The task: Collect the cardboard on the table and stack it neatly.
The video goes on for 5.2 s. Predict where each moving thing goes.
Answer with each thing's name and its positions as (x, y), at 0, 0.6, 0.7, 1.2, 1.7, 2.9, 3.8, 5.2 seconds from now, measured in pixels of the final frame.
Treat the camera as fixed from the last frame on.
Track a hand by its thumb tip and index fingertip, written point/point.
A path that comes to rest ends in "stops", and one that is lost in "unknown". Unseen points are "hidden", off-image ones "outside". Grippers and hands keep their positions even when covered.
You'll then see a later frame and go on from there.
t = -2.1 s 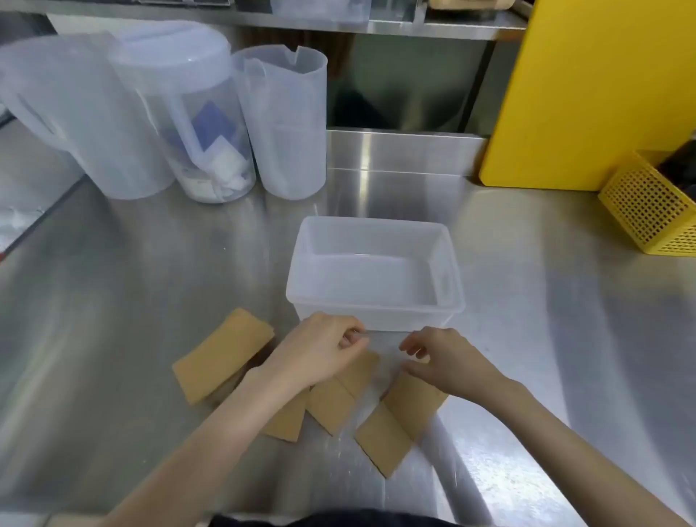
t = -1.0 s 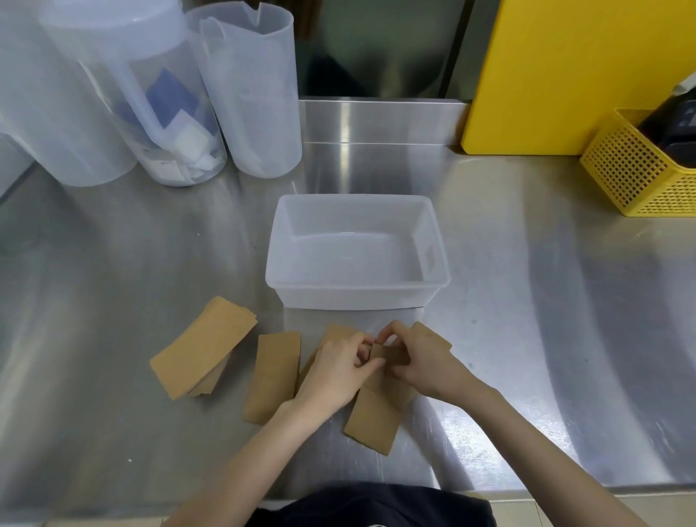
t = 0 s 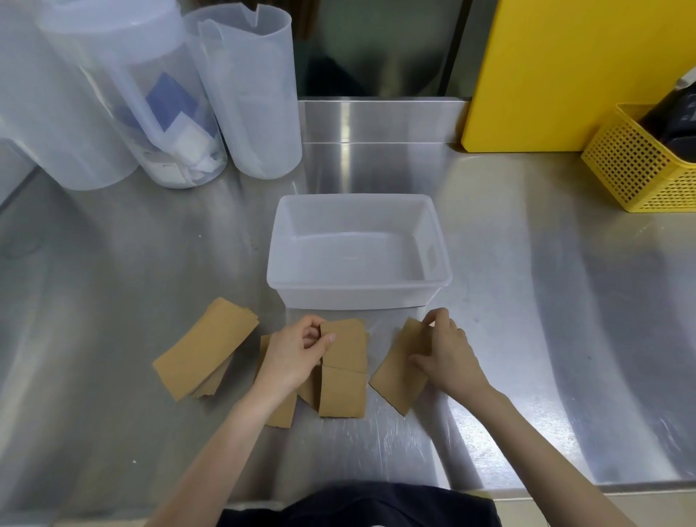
brown cardboard piece: (344, 368) (349, 362) (350, 362) (360, 353) (375, 348) (276, 323) (282, 327) (195, 322)
brown cardboard piece: (402, 366) (387, 355) (380, 357) (366, 349) (375, 350) (276, 325) hidden hidden
brown cardboard piece: (312, 386) (312, 386) (312, 386) (312, 386) (312, 386) (324, 368) (306, 337) (179, 338)
left hand: (333, 328)/(331, 323) (334, 321)/(334, 309) (336, 322)/(334, 310) (344, 324)/(343, 315) (353, 344)/(350, 324) (259, 324)/(253, 326) (293, 322)/(294, 308) (171, 333)/(161, 323)
right hand: (414, 353)/(421, 324) (380, 317)/(376, 304) (374, 319)/(371, 306) (364, 334)/(364, 320) (395, 344)/(382, 330) (352, 350)/(371, 332) (308, 303)/(298, 292) (272, 369)/(287, 318)

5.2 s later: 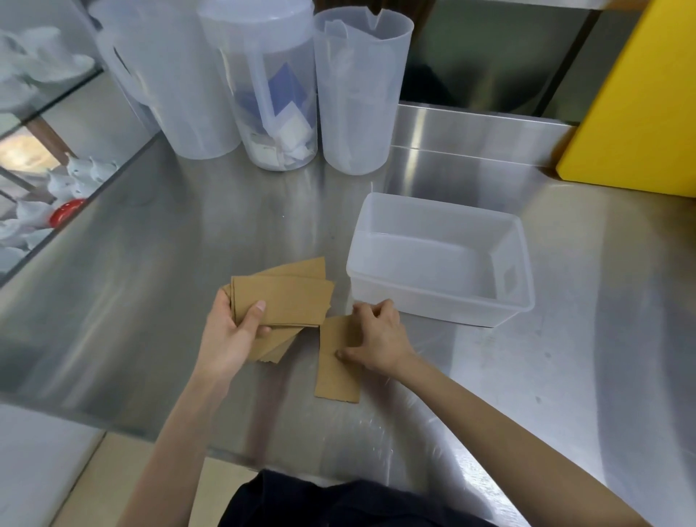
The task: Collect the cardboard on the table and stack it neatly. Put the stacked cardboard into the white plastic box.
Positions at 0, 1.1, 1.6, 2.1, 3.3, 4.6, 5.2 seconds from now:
brown cardboard piece: (285, 291) (329, 304) (355, 319) (404, 331) (403, 352) hidden hidden
brown cardboard piece: (283, 301) (329, 306) hidden hidden hidden hidden hidden
brown cardboard piece: (339, 360) (379, 320) (381, 328) (409, 341) (405, 357) (272, 296) (279, 303)
left hand: (259, 297)/(253, 286) (323, 301)/(323, 296) (366, 319)/(361, 306) (386, 335)/(383, 316) (382, 352)/(374, 333) (278, 266)/(280, 237) (284, 289)/(283, 255)
right hand: (333, 352)/(353, 308) (376, 292)/(368, 279) (376, 307)/(372, 296) (426, 341)/(435, 303) (425, 356)/(422, 333) (300, 294)/(302, 295) (297, 306)/(303, 315)

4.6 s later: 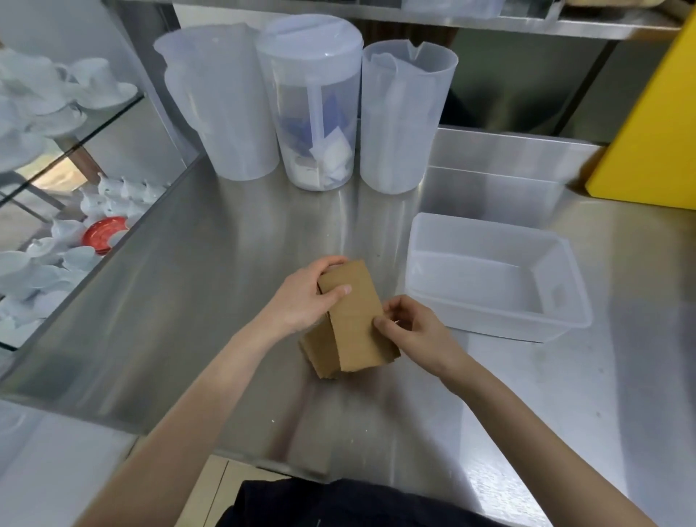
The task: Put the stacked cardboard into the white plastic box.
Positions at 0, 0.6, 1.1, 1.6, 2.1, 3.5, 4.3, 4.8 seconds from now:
brown cardboard piece: (358, 316) (352, 324) (350, 333) (353, 337) (354, 332) hidden hidden hidden
stack of brown cardboard pieces: (323, 348) (323, 348) (330, 348) (344, 342) (354, 321) (351, 324) (334, 341) (335, 348)
left hand: (352, 287)/(348, 258) (347, 307)/(342, 274) (348, 314)/(333, 299) (350, 321)/(331, 305) (348, 326)/(338, 281) (358, 349)/(341, 293) (321, 369)/(295, 303) (322, 377)/(297, 318)
right hand: (374, 313)/(376, 314) (364, 324)/(370, 333) (357, 333)/(374, 365) (346, 333)/(350, 332) (343, 333)/(363, 299) (350, 360)/(371, 308) (350, 368)/(361, 294) (358, 367)/(372, 306)

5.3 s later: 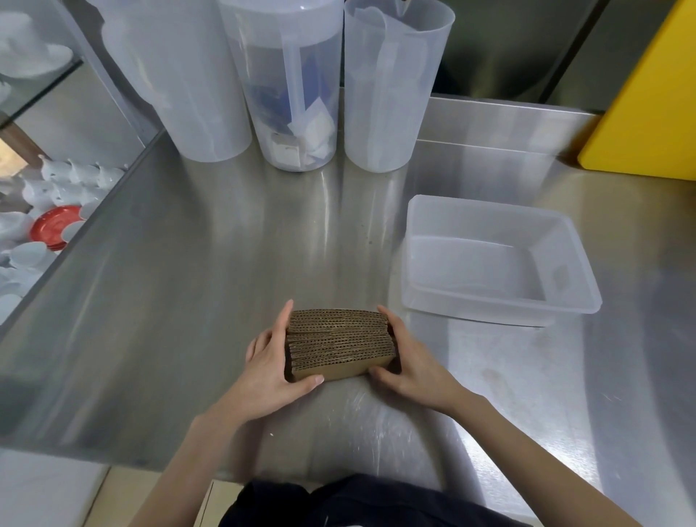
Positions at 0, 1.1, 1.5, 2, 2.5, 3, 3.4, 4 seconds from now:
stack of brown cardboard pieces: (339, 343) (390, 322) (466, 250) (472, 233) (454, 255) (452, 257) (452, 256) (424, 255)
left hand: (327, 374)/(293, 298) (374, 349)/(356, 268) (462, 255)/(439, 191) (472, 206)/(462, 190) (461, 228)/(451, 227) (455, 231)/(443, 230) (435, 194)/(434, 187) (417, 228)/(411, 206)
right hand: (368, 366)/(375, 303) (415, 352)/(427, 281) (482, 284)/(498, 229) (481, 257)/(485, 244) (453, 271)/(457, 282) (451, 270)/(463, 282) (460, 247)/(467, 258) (424, 247)/(430, 260)

